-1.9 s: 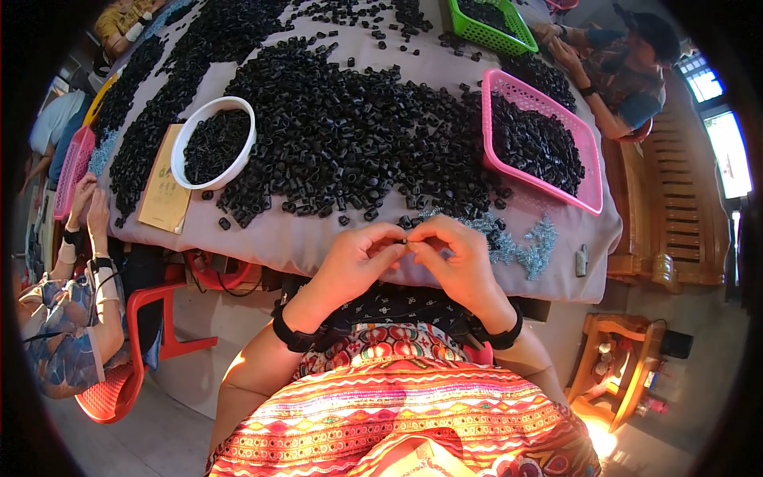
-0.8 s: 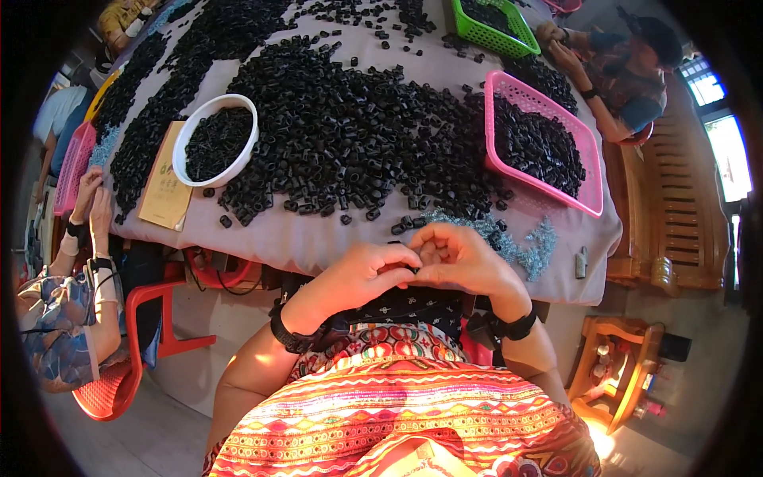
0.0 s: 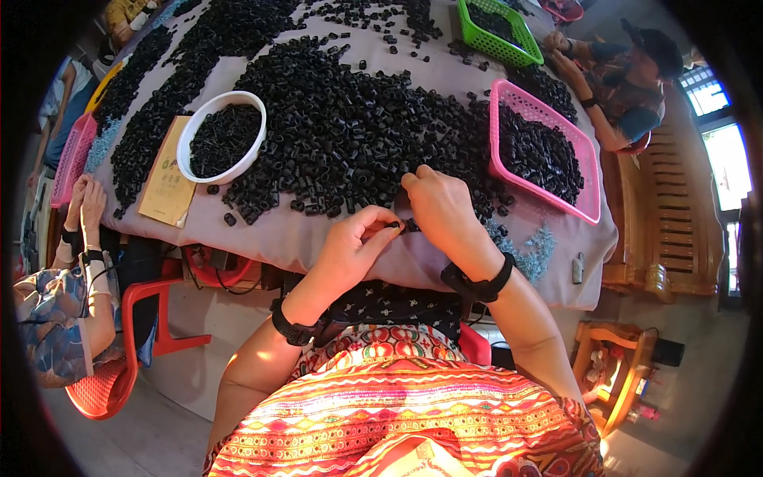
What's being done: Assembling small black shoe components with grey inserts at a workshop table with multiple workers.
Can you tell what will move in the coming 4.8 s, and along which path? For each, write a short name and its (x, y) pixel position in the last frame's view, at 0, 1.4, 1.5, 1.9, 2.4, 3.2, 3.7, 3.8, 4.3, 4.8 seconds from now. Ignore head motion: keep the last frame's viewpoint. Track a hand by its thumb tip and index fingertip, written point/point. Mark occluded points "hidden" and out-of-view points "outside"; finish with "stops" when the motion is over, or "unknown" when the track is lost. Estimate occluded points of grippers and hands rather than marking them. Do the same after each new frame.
small black plastic component: (392, 224) (408, 222) (407, 223) (406, 222) (413, 229) hidden hidden hidden hidden hidden
small black plastic component: hidden hidden hidden hidden hidden (384, 224) (382, 228) (383, 226) (413, 232) (427, 246)
left hand: (394, 231)/(397, 223) (403, 229)/(407, 224) (403, 230)/(407, 224) (399, 223)/(405, 219) (406, 233)/(413, 230) (383, 230)/(384, 215) (381, 236)/(382, 218) (383, 236)/(384, 217) (411, 242)/(415, 219) (421, 254)/(427, 236)
right hand: (416, 199)/(413, 192) (417, 224)/(411, 213) (418, 224)/(411, 212) (415, 230)/(410, 210) (402, 242)/(411, 215) (516, 164)/(531, 138) (433, 232)/(434, 223) (430, 233)/(429, 223) (429, 235)/(429, 224) (454, 235)/(450, 226)

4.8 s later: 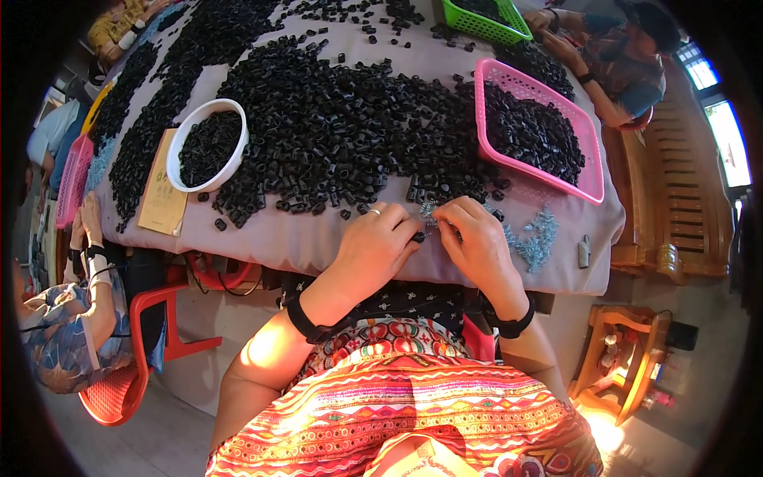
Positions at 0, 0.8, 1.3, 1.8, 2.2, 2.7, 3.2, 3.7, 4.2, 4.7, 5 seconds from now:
small black plastic component: (417, 237) (416, 238) (411, 235) (410, 233) (404, 232) (353, 210) (363, 218) (361, 217) (385, 221) (389, 225) (391, 223)
left hand: (413, 245)/(416, 227) (407, 242)/(408, 232) (407, 243)/(406, 229) (405, 242)/(408, 226) (404, 243)/(405, 226) (355, 219)/(355, 211) (365, 226)/(366, 218) (360, 226)/(359, 217) (381, 232)/(384, 218) (389, 235)/(392, 223) (389, 229)/(396, 221)
right hand: (444, 223)/(439, 214) (438, 240)/(436, 231) (439, 234)/(439, 225) (433, 232)/(434, 222) (422, 235)/(423, 225) (428, 222)/(428, 208) (401, 212)/(401, 204) (372, 208)/(373, 201) (400, 220)/(384, 202) (401, 224)/(388, 199) (402, 226)/(385, 201)

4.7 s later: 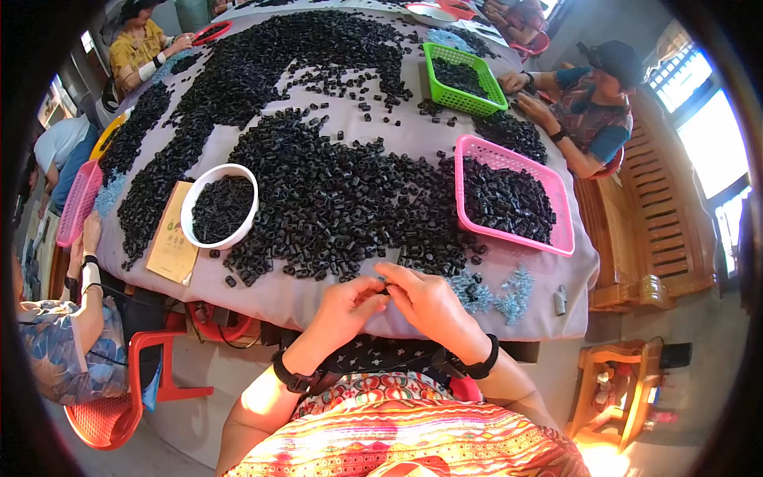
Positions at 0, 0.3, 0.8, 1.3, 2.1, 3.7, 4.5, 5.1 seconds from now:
small black plastic component: (383, 290) (384, 287) (387, 284) (389, 288) (402, 293) hidden hidden hidden
right hand: (393, 289)/(382, 267) (394, 290)/(380, 268) (384, 302)/(389, 276) (384, 304)/(395, 288) (398, 301)/(408, 285) (431, 281)/(431, 277) (416, 289)/(417, 285) (429, 280)/(425, 272)

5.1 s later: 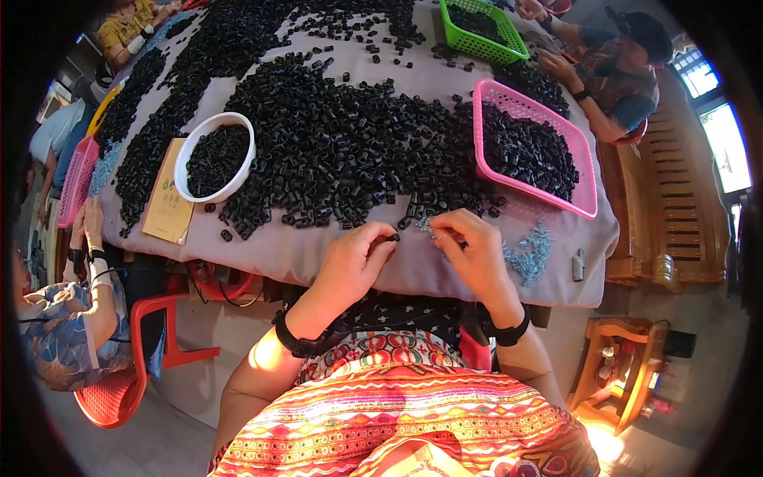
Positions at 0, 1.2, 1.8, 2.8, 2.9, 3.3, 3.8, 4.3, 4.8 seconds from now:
small black plastic component: (392, 237) (396, 245) (399, 250) (382, 237) (384, 237) (384, 238) (383, 237) (389, 243) (399, 252)
left hand: (391, 246)/(390, 234) (393, 246)/(396, 236) (399, 259)/(401, 250) (382, 241)/(382, 236) (383, 242)/(383, 237) (384, 244)/(383, 238) (383, 243)/(383, 238) (386, 248)/(389, 239) (395, 260)/(399, 249)
right hand: (440, 232)/(436, 222) (411, 254)/(406, 223) (414, 252)/(404, 230) (403, 202)/(400, 192) (408, 203)/(406, 193) (398, 215)/(395, 206) (402, 222)/(400, 213) (404, 242)/(392, 218) (413, 251)/(392, 218)

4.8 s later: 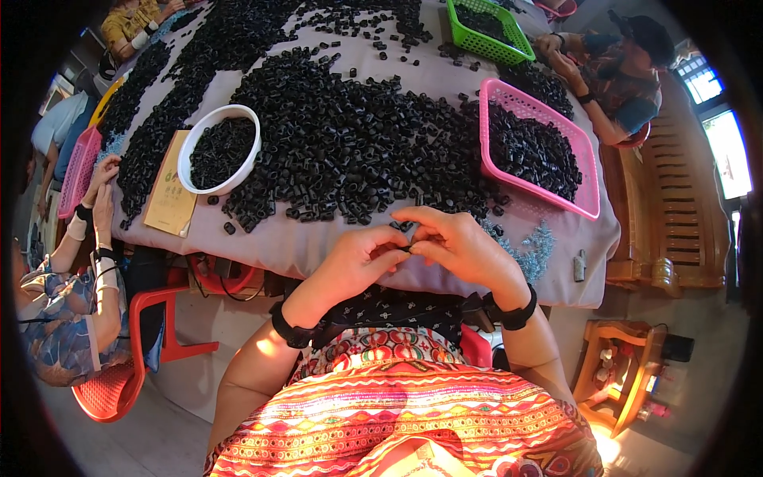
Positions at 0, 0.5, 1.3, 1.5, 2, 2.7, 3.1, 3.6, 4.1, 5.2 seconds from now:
small black plastic component: (405, 248) (406, 247) (401, 222) (401, 223) hidden hidden hidden hidden hidden hidden
small black plastic component: hidden hidden hidden hidden hidden hidden (392, 231) (393, 232) (393, 237) (405, 243)
left hand: (400, 255)/(404, 245) (406, 254)/(410, 249) (396, 226)/(399, 224) (397, 226)/(404, 224) (403, 232)/(409, 244) (394, 240)/(398, 226) (396, 235)/(391, 230) (396, 237)/(392, 231) (396, 243)/(392, 234) (406, 252)/(408, 241)
right hand: (419, 247)/(399, 214) (417, 245)/(405, 222) (391, 242)/(401, 214) (394, 240)/(402, 213) (396, 247)/(404, 223) (508, 169)/(522, 145) (440, 239)/(438, 231) (440, 243)/(438, 239) (437, 246)/(438, 238) (417, 243)/(415, 234)

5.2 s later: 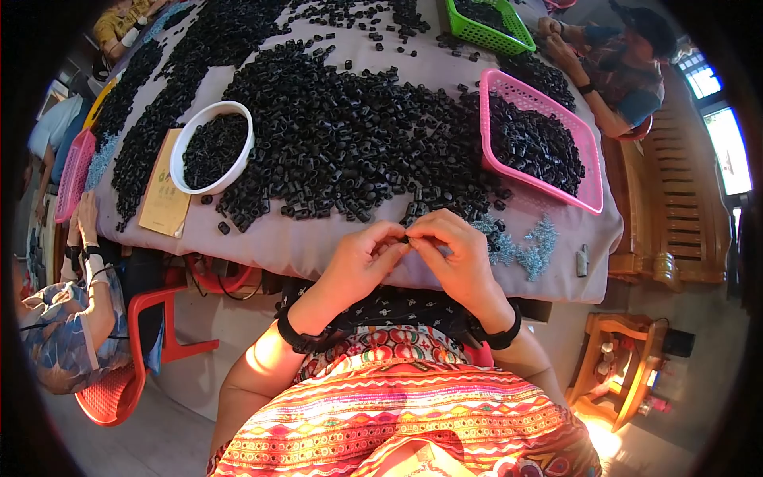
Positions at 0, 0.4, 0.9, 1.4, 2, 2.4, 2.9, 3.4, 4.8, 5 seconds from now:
small black plastic component: (403, 240) (408, 241) (404, 243) (361, 216) (383, 229) (395, 235) (398, 237) (407, 228) (489, 173) hidden
left hand: (405, 249)/(407, 237) (408, 250)/(413, 243) (404, 249)/(408, 244) (359, 222)/(361, 215) (380, 236)/(382, 225) (394, 242)/(396, 232) (398, 245)/(397, 237) (403, 237)/(407, 229) (377, 218)/(382, 217) (376, 228)/(376, 212)
right hand: (416, 240)/(413, 230) (414, 242)/(415, 236) (415, 246)/(414, 242) (393, 216)/(384, 203) (399, 225)/(394, 214) (408, 234)/(407, 227) (414, 240)/(407, 227) (416, 235)/(406, 213) (474, 183)/(489, 165) (516, 157)/(528, 139)

